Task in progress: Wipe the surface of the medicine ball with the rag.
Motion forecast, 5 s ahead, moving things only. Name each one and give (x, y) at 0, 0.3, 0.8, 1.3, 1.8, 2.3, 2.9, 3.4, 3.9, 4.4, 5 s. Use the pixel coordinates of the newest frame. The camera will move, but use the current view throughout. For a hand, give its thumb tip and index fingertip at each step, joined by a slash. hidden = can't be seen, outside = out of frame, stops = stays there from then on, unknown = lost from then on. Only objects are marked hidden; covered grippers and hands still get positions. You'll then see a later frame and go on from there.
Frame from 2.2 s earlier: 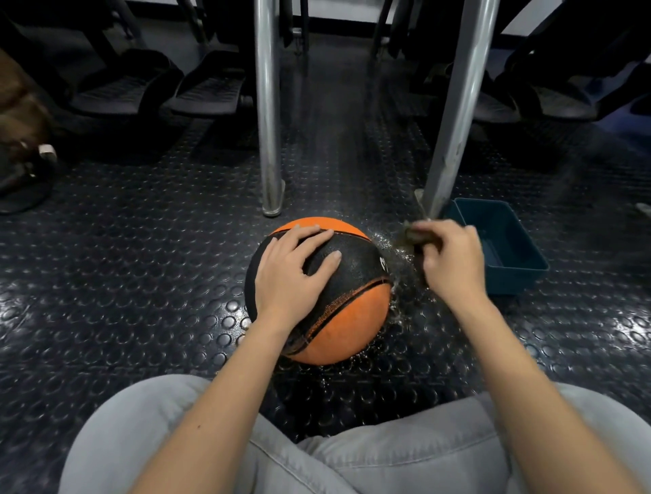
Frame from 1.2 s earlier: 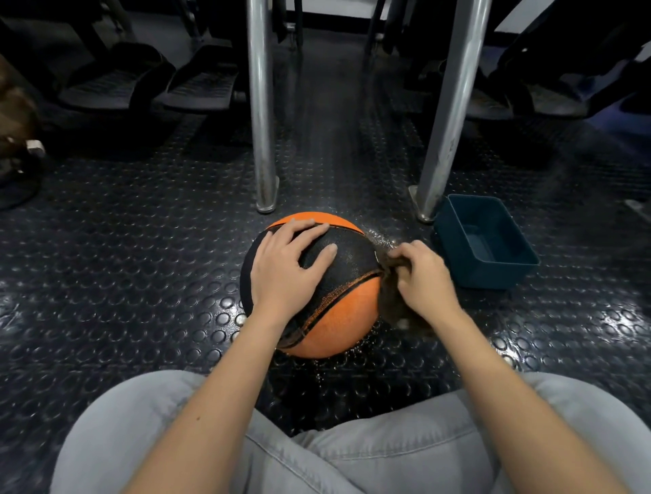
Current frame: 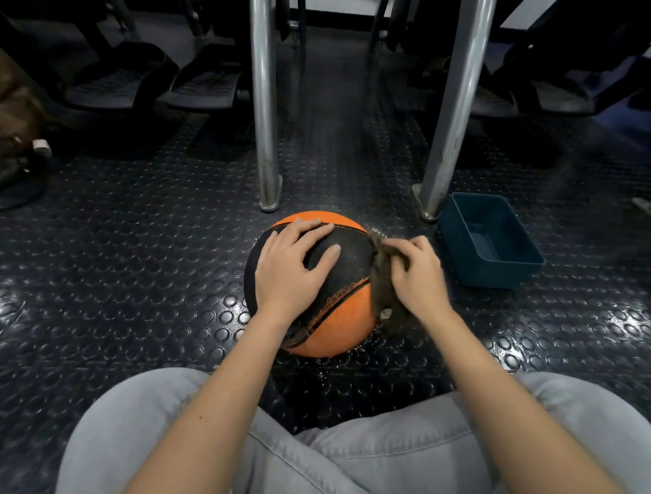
orange and black medicine ball: (316, 284) (315, 284) (316, 284) (316, 282) (296, 278) (304, 282) (301, 281) (310, 285) (334, 283) (328, 283) (337, 287)
dark olive rag: (386, 281) (360, 272) (400, 278) (403, 252) (376, 245) (373, 278) (392, 268) (388, 276) (401, 258) (354, 267) (411, 251)
left hand: (334, 240)/(332, 221) (333, 241)/(330, 223) (334, 249)/(333, 227) (323, 244)/(324, 226) (258, 226)/(266, 203) (281, 234)/(299, 216) (261, 219)/(253, 243) (262, 232)/(272, 250) (311, 230)/(305, 213) (318, 241)/(314, 219) (339, 245)/(333, 221)
right hand: (395, 253)/(380, 240) (371, 243)/(355, 226) (408, 248)/(395, 233) (416, 232)/(407, 211) (395, 227)/(386, 203) (385, 244)/(372, 229) (401, 242)/(390, 249) (393, 246)/(380, 245) (408, 225)/(400, 237) (370, 249)/(340, 238) (422, 224)/(400, 203)

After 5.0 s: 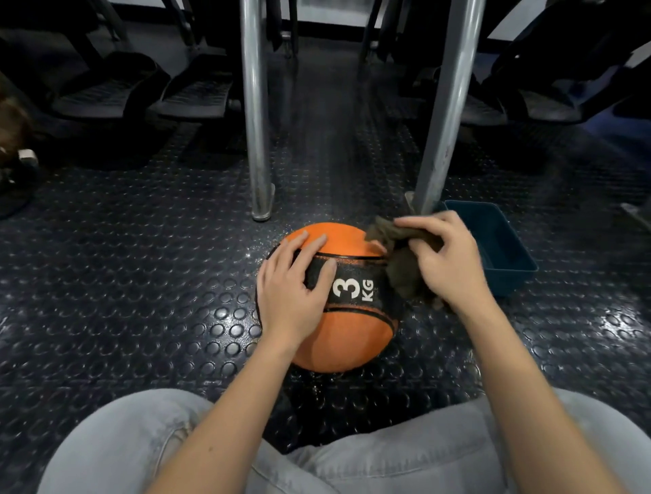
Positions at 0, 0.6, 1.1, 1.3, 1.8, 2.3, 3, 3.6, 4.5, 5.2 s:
orange and black medicine ball: (330, 297) (328, 295) (323, 295) (322, 293) (323, 293) (327, 296) (326, 294) (327, 293) (315, 285) (317, 286)
dark olive rag: (404, 260) (385, 269) (404, 259) (370, 270) (407, 263) (387, 270) (388, 256) (341, 271) (393, 262) (396, 254)
left hand: (331, 255)/(325, 230) (326, 254)/(321, 229) (314, 254)/(309, 229) (312, 252)/(307, 227) (308, 251)/(306, 227) (317, 253)/(320, 231) (302, 242)/(315, 227) (306, 242)/(317, 229) (272, 238)/(283, 225) (276, 239)/(286, 228)
right hand: (414, 232)/(392, 212) (397, 249)/(368, 239) (416, 238)/(399, 216) (380, 256)/(355, 242) (426, 247)/(397, 236) (395, 251)/(366, 241) (407, 237)/(383, 216) (359, 253)/(339, 232) (414, 255)/(399, 232) (418, 248)/(404, 223)

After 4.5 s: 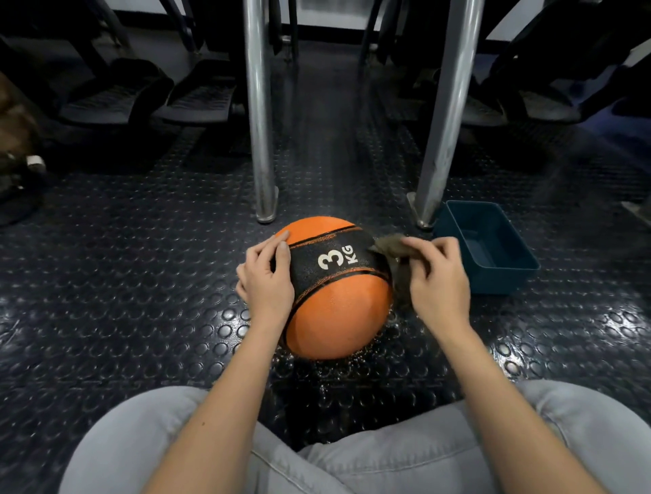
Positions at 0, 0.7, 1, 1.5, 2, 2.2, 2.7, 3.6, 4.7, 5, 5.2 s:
orange and black medicine ball: (322, 287) (324, 288) (323, 289) (320, 287) (317, 286) (322, 285) (341, 296) (326, 298) (337, 307) (332, 306) (338, 305)
dark olive rag: (399, 264) (401, 257) (390, 274) (371, 251) (354, 277) (396, 255) (400, 282) (389, 271) (399, 279) (380, 282) (410, 256)
left hand: (280, 242)/(291, 229) (284, 243)/(294, 232) (285, 245)/(294, 234) (272, 246)/(282, 233) (274, 243)/(281, 230) (283, 242)/(289, 231) (322, 256)/(330, 237) (310, 248)/(310, 229) (338, 261)/(338, 240) stops
right hand: (418, 257)/(404, 235) (422, 250)/(408, 226) (406, 261)/(390, 238) (393, 259)/(374, 233) (377, 276)/(356, 254) (413, 250)/(403, 226) (413, 261)/(397, 241) (406, 264)/(385, 248) (414, 262)/(394, 247) (395, 267)/(373, 252) (433, 248)/(419, 225)

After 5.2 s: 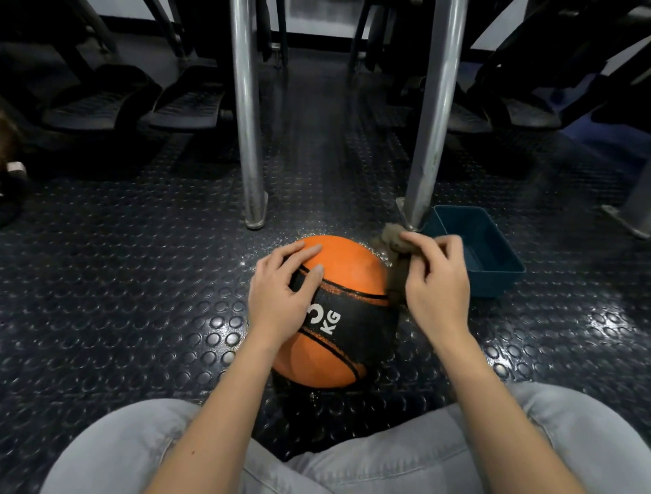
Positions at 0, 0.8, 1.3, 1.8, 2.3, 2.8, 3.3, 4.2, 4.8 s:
orange and black medicine ball: (325, 311) (320, 310) (320, 308) (320, 307) (308, 304) (303, 304) (306, 320) stops
dark olive rag: (398, 260) (370, 259) (373, 282) (400, 263) (364, 287) (378, 298) (386, 282) (341, 309) (380, 277)
left hand: (322, 264)/(323, 243) (318, 264)/(320, 243) (318, 261)/(320, 241) (313, 257)/(316, 238) (289, 251)/(292, 235) (300, 239)/(294, 226) (310, 261)/(316, 244) (305, 262)/(313, 245) (305, 259)/(309, 243)
right hand: (420, 252)/(405, 229) (399, 257)/(374, 238) (388, 266)/(362, 254) (423, 253)/(403, 230) (384, 269)/(363, 248) (392, 278)/(375, 259) (398, 257)/(376, 236) (357, 294)/(334, 275) (395, 269)/(380, 247)

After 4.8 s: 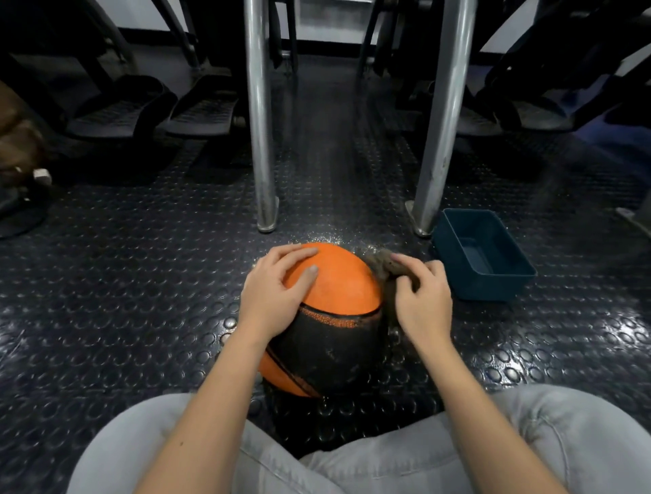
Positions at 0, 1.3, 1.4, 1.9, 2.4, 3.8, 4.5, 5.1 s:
orange and black medicine ball: (317, 319) (322, 318) (321, 318) (318, 318) (329, 315) (341, 314) stops
dark olive rag: (391, 280) (368, 285) (388, 265) (370, 241) (351, 290) (385, 244) (397, 261) (372, 285)
left hand: (317, 262)/(321, 246) (365, 323)/(318, 246) (363, 318)/(318, 244) (354, 323)/(314, 248) (375, 330)/(339, 248) (376, 326)/(349, 251) (371, 314)/(339, 245) (365, 318)/(338, 249)
right hand: (405, 272)/(391, 250) (367, 260)/(351, 247) (395, 245)/(381, 230) (401, 233)/(372, 215) (368, 280)/(337, 276) (416, 254)/(388, 229) (423, 252)/(399, 230) (388, 269)/(359, 258)

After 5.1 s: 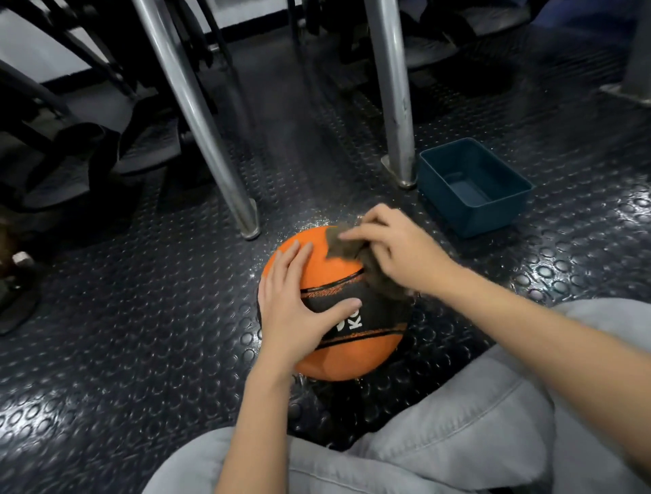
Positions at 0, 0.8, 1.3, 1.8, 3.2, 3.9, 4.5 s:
orange and black medicine ball: (334, 303) (324, 300) (328, 303) (330, 308) (305, 300) (315, 314) (304, 325)
dark olive rag: (364, 260) (357, 267) (407, 265) (404, 257) (358, 281) (388, 268) (351, 261)
left hand: (362, 299)/(316, 237) (345, 275)/(309, 239) (352, 295)/(325, 246) (342, 281)/(313, 241) (282, 260)/(255, 248) (320, 253)/(293, 240) (299, 262)/(281, 244)
right hand: (374, 239)/(343, 238) (370, 254)/(334, 253) (407, 238)/(373, 232) (406, 231)/(377, 223) (359, 256)/(342, 244) (381, 247)/(367, 236) (348, 245)/(333, 225)

